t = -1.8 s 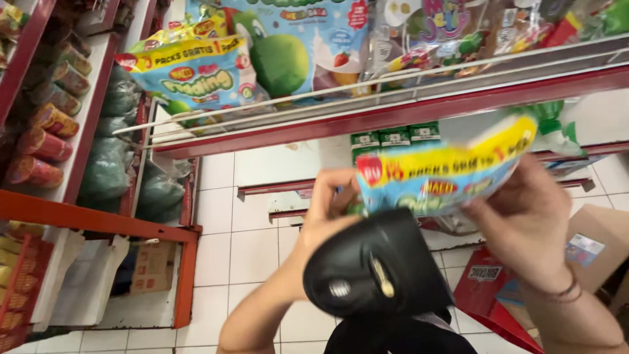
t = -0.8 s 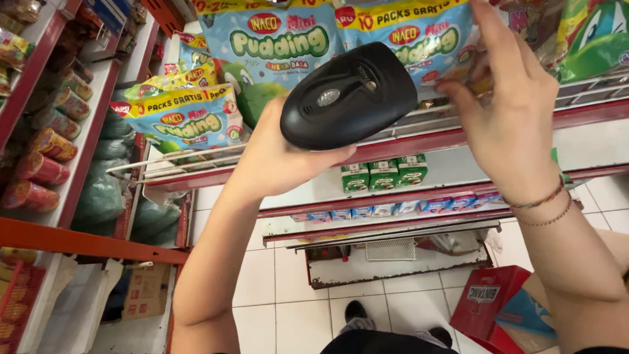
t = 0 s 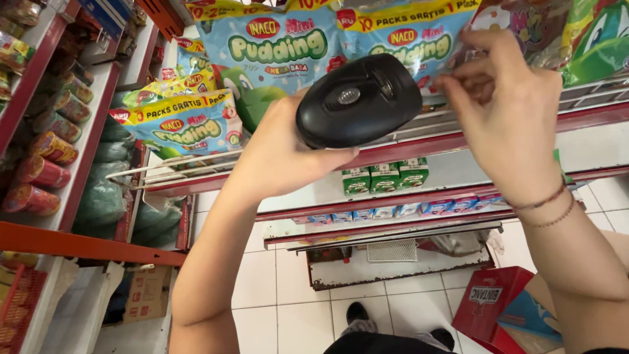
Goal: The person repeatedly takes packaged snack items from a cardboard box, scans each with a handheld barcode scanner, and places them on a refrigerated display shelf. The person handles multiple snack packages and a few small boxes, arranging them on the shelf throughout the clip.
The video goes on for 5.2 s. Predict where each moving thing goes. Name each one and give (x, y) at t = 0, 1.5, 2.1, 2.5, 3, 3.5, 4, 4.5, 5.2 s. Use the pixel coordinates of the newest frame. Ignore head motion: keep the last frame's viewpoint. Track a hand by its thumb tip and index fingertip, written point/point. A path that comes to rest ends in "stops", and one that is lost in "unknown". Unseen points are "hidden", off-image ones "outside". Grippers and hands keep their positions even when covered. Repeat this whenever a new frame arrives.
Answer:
black barcode scanner: (359, 101) (552, 256) outside outside outside outside outside outside (543, 292)
blue mini pudding bag: (410, 44) (462, 15) stops
left hand: (352, 153)/(352, 106) (541, 293)/(569, 249) outside outside outside outside outside outside outside/(566, 321)
right hand: (443, 78)/(468, 40) (609, 293)/outside outside outside outside (605, 268)/outside outside outside outside

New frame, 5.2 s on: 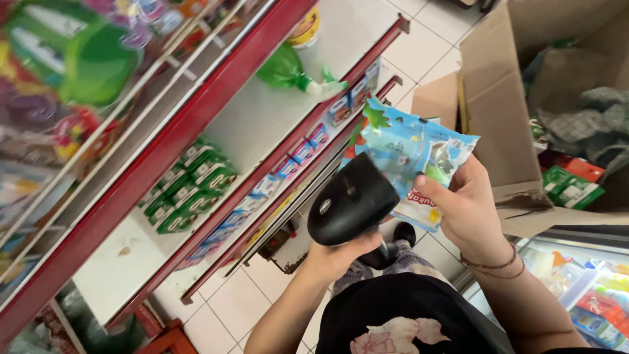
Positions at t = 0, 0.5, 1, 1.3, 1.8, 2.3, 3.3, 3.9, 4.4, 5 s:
black barcode scanner: (352, 201) (353, 237) (324, 250) (254, 243) (261, 262) (226, 156) (122, 14) (198, 40) (181, 47) (319, 76)
blue mini pudding bag: (411, 157) (357, 167) (328, 184) (324, 221) (278, 193) (203, 28) outside outside outside outside
left hand: (384, 238)/(380, 208) (361, 270)/(344, 223) (339, 285)/(290, 224) (273, 291)/(283, 211) (291, 299)/(254, 212) (241, 214)/(202, 131) (176, 69)/(108, 7) (219, 104)/(146, 13) (199, 114)/(147, 24) (333, 122)/(311, 75)
right hand: (420, 178)/(423, 143) (371, 181)/(390, 144) (351, 190)/(368, 168) (368, 229)/(367, 237) (356, 204)/(348, 164) (285, 53)/(278, 9) outside outside outside outside

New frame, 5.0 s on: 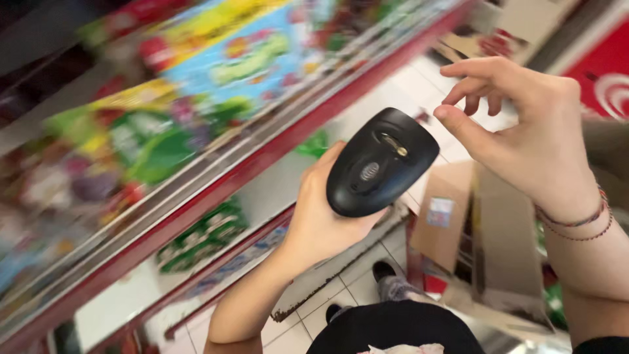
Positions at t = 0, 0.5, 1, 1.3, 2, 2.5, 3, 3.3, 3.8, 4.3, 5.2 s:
black barcode scanner: (380, 163) (519, 176) (512, 180) (508, 177) (516, 215) (496, 248) (451, 225) (446, 224) (469, 266) (409, 200) (387, 29)
blue mini pudding bag: hidden (583, 165) (541, 178) (511, 187) (563, 214) (530, 212) (537, 184) (539, 186) (473, 171) (438, 135) outside
left hand: (384, 203)/(374, 161) (518, 209)/(518, 185) (512, 204)/(512, 188) (510, 202)/(507, 191) (518, 251)/(524, 223) (473, 271)/(500, 235) (445, 250)/(450, 213) (441, 250)/(443, 216) (447, 289)/(472, 241) (414, 223)/(413, 174) (400, 70)/(381, 31)
right hand: (444, 108)/(448, 69) (590, 177)/(599, 166) (512, 187)/(509, 187) (521, 187)/(525, 188) (624, 208)/(619, 210) (535, 233)/(542, 205) (537, 205)/(558, 183) (537, 203)/(558, 186) (516, 235)/(480, 185) (445, 156)/(461, 116) outside

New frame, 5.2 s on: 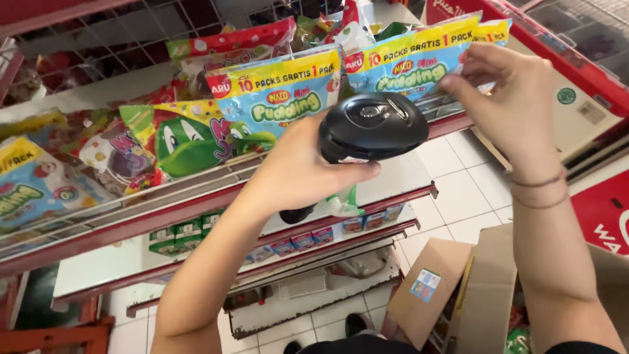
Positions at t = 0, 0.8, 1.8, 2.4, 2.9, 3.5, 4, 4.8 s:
black barcode scanner: (371, 128) (358, 147) (455, 337) (491, 320) (485, 304) (481, 306) (497, 308) (546, 310)
green checkered cloth: outside outside outside outside (620, 313) stops
red Tehbotol carton: hidden hidden hidden hidden (499, 313) (499, 313) (479, 308) outside
green Milo carton: outside outside outside outside outside (610, 335) (614, 347) (614, 347)
left hand: (372, 175)/(368, 125) (362, 187)/(355, 137) outside/(454, 336) (493, 349)/(490, 328) (486, 332)/(483, 320) (483, 334)/(478, 319) (499, 337)/(496, 320) (510, 318)/(517, 300)
right hand: (449, 80)/(459, 58) (469, 95)/(481, 77) outside (556, 340)/(543, 320) (513, 353)/(487, 315) (510, 329)/(505, 317) (459, 321)/(457, 289) outside

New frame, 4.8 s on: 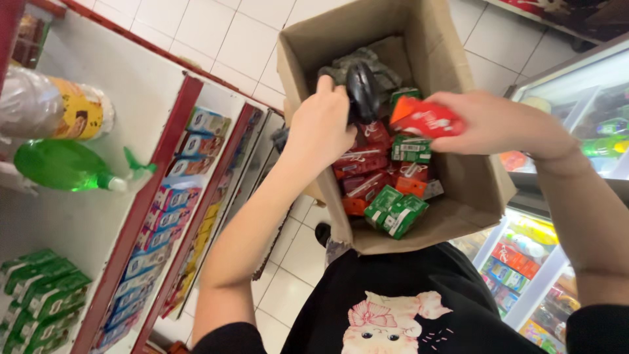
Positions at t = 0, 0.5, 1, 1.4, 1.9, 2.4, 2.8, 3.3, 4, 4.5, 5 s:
black barcode scanner: (360, 93) (362, 108) (364, 120) stops
tan folded cloth: (391, 54) (391, 54) (390, 44) (393, 40) hidden hidden (438, 199) (334, 140) (350, 141) (335, 86) (402, 132)
red Tehbotol carton: (427, 118) (498, 86) (482, 86) (479, 90) (449, 110) (445, 106) (471, 79) (420, 127) (391, 121) (398, 116) (538, 62)
left hand: (345, 130)/(339, 108) (370, 139)/(367, 127) (368, 45)/(362, 38) (362, 61)/(360, 47) (410, 151)/(404, 120) (428, 159)/(400, 80) (416, 216)/(422, 167) (408, 177)/(395, 117) (411, 173)/(404, 122) (377, 125)/(380, 78) (403, 169)/(418, 134)
right hand: (436, 148)/(432, 113) (490, 104)/(478, 82) (473, 109)/(456, 93) (472, 110)/(452, 99) (467, 104)/(430, 93) (438, 111)/(412, 84) (472, 106)/(438, 83) (439, 115)/(424, 88) (421, 136)/(423, 79) (416, 131)/(404, 105) (547, 83)/(538, 46)

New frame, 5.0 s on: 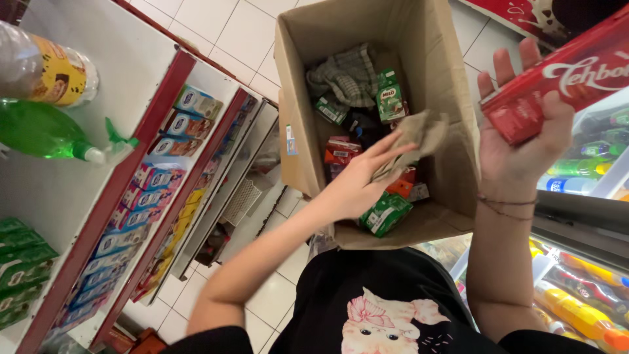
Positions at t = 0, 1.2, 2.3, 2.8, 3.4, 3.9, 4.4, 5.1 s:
black barcode scanner: (360, 126) (360, 126) (360, 126) (360, 126) (360, 126) (372, 105) (384, 83) (397, 171)
green checkered cloth: (344, 77) (461, 91) (407, 103) (442, 151) (353, 62) stops
tan folded cloth: (413, 141) hidden hidden hidden (435, 123) stops
red Tehbotol carton: (560, 81) (470, 80) (443, 81) (498, 76) (543, 114) (530, 111) (521, 106) (506, 79)
left hand: (404, 175)/(422, 140) (443, 138)/(450, 70) (404, 113)/(408, 69) (434, 185)/(446, 179) (375, 83)/(375, 70) (378, 132)/(369, 132) (376, 94)/(356, 88) (386, 233)/(392, 187)
right hand: (557, 99)/(550, 61) (467, 117)/(442, 95) (441, 116)/(423, 89) (535, 91)/(481, 80) (591, 118)/(560, 94) (569, 113)/(535, 94) (561, 103)/(520, 88) (530, 98)/(505, 55)

